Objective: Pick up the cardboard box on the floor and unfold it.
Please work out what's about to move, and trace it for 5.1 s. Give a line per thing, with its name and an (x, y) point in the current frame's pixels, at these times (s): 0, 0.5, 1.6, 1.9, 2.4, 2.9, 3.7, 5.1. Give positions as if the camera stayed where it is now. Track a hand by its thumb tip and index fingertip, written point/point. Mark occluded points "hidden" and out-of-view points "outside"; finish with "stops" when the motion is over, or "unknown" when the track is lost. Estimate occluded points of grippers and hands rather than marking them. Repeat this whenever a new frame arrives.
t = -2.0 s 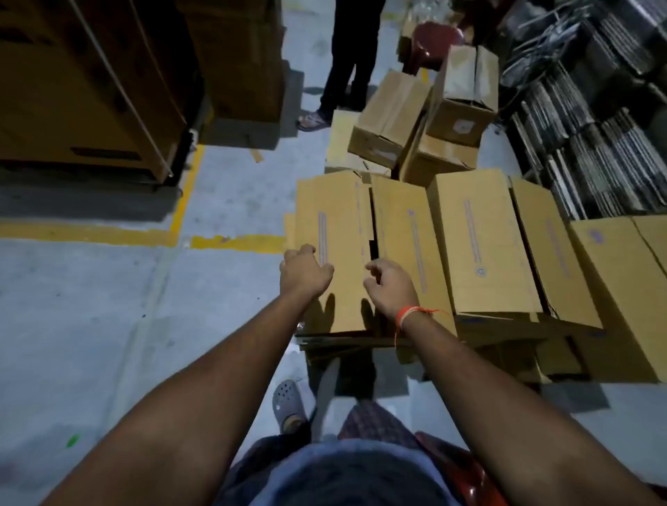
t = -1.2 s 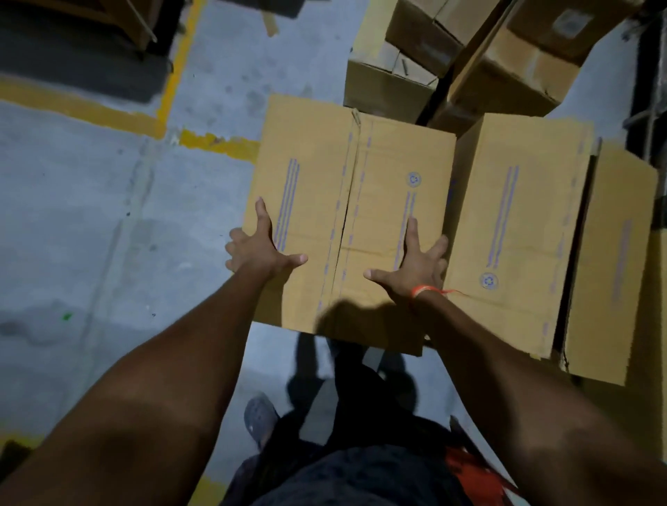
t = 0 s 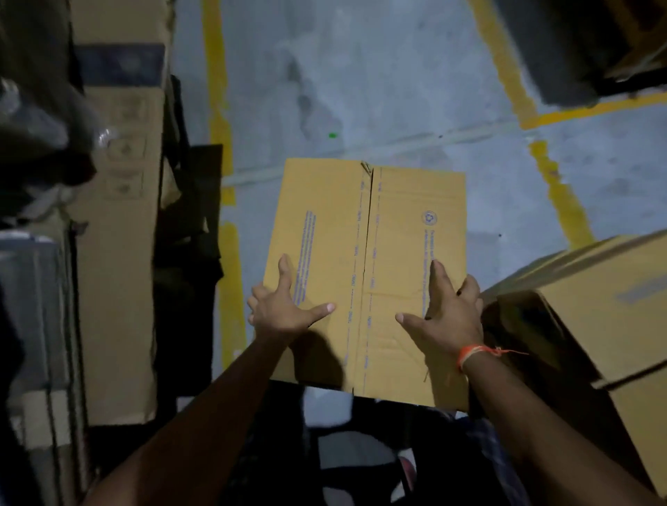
brown Flipkart cardboard box: (365, 276) (351, 330) (354, 371) (356, 361) (343, 338) (369, 351) (417, 355) (361, 361)
left hand: (335, 302)/(280, 254) (329, 352)/(286, 318) (330, 384)/(290, 342) (330, 374)/(292, 332) (313, 358)/(277, 319) (365, 363)/(346, 318) (358, 343)/(357, 318) (396, 388)/(387, 345)
right hand: (400, 314)/(440, 258) (377, 355)/(404, 312) (389, 386)/(412, 343) (388, 378)/(409, 337) (377, 358)/(400, 319) (399, 343)/(419, 317) (452, 367)/(468, 337) (406, 374)/(417, 341)

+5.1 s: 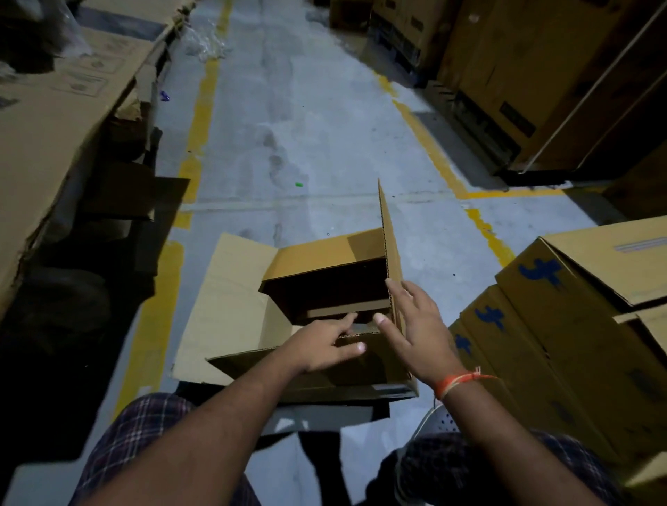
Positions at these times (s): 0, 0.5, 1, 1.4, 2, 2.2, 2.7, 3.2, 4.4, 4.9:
brown Flipkart cardboard box: (323, 313) (353, 326) (328, 340) (328, 348) (321, 344) (318, 347) (323, 336) (325, 313) (320, 326) (322, 326)
left hand: (367, 344)/(353, 311) (311, 390)/(320, 351) (319, 396)/(307, 393) (316, 422)/(314, 408) (314, 433)/(323, 420) (322, 408)/(326, 407) (303, 328)/(306, 330) (301, 266)/(296, 233) (258, 305)/(262, 292) (255, 319)/(264, 292)
right hand: (379, 313)/(390, 278) (449, 358)/(429, 312) (440, 365)/(428, 342) (369, 412)/(360, 398) (366, 427)/(349, 399) (354, 408)/(355, 380) (360, 324)/(356, 322) (361, 271)/(367, 239) (371, 323)/(381, 297) (389, 340)/(384, 309)

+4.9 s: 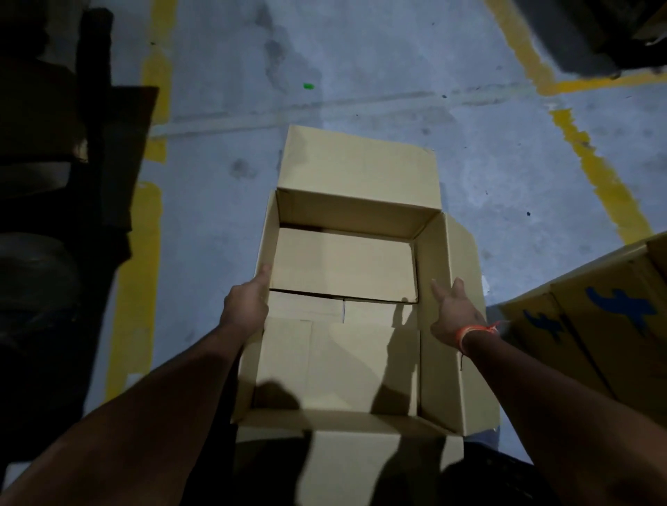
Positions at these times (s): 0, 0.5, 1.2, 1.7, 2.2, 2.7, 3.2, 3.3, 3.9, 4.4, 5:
brown Flipkart cardboard box: (346, 308) (380, 301) (380, 338) (374, 314) (382, 305) (378, 318) (392, 364) (390, 360) (403, 368) (405, 366) (362, 364)
left hand: (252, 302)/(263, 263) (218, 285)/(237, 213) (143, 330)/(154, 225) (182, 279)/(189, 206) (232, 290)/(248, 235) (242, 405)/(238, 329) (243, 394)/(240, 326) (250, 378)/(249, 316) (286, 326)/(279, 287) (298, 330)/(255, 289) (326, 334)/(271, 288)
right hand: (444, 327)/(435, 280) (293, 398)/(294, 364) (262, 271)/(268, 229) (329, 368)/(342, 339) (366, 396)/(376, 363) (389, 410)/(401, 385) (407, 451)/(413, 454) (405, 448)/(411, 449) (527, 370)/(510, 343) (592, 370)/(596, 363) (525, 414)/(528, 424)

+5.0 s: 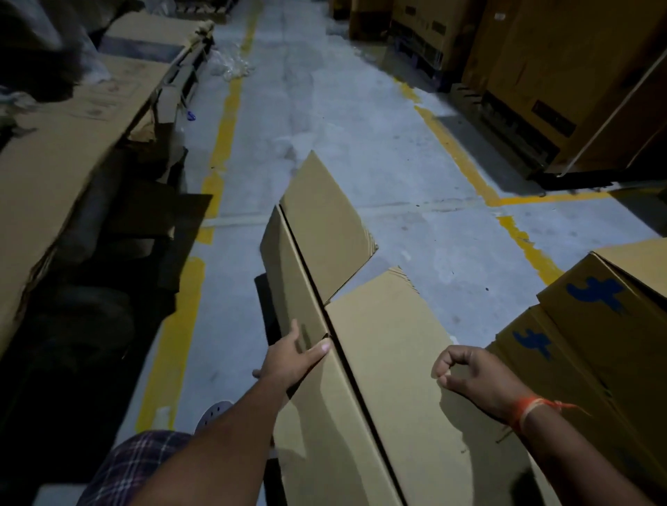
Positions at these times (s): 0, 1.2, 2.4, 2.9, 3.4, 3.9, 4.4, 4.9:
brown Flipkart cardboard box: (349, 360) (341, 353) (335, 362) (332, 369) (332, 362) (332, 361) (332, 358) (335, 336)
left hand: (327, 340)/(291, 319) (337, 288)/(318, 279) (294, 314)/(293, 315) (275, 355)/(282, 318) (278, 355)/(280, 321) (279, 357)/(281, 321) (281, 353)/(284, 318) (284, 329)/(289, 297)
right hand: (446, 382)/(444, 384) (348, 453)/(348, 360) (390, 390)/(396, 371) (397, 361)/(404, 347) (392, 355)/(405, 337) (394, 356)/(397, 333) (381, 347)/(382, 313) (387, 330)/(387, 300)

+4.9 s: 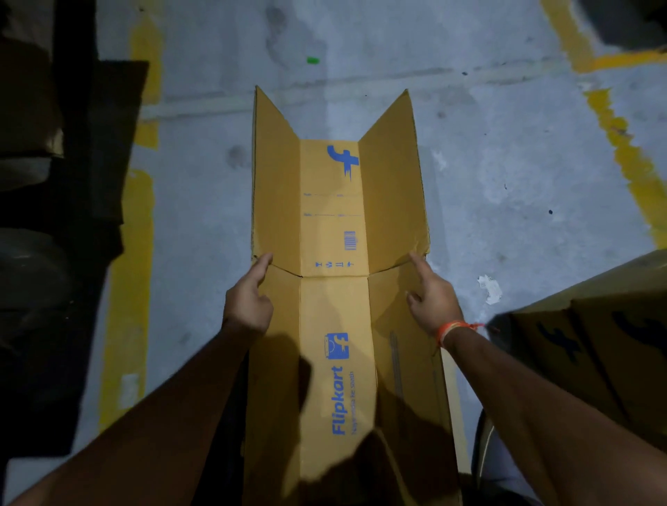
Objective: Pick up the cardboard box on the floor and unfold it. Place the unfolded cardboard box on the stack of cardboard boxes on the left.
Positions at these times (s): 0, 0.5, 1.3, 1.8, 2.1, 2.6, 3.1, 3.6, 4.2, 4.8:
brown Flipkart cardboard box: (336, 308) outside hidden hidden hidden hidden hidden hidden hidden hidden
left hand: (260, 301)/(265, 251) outside unknown
right hand: (411, 296)/(414, 251) outside unknown

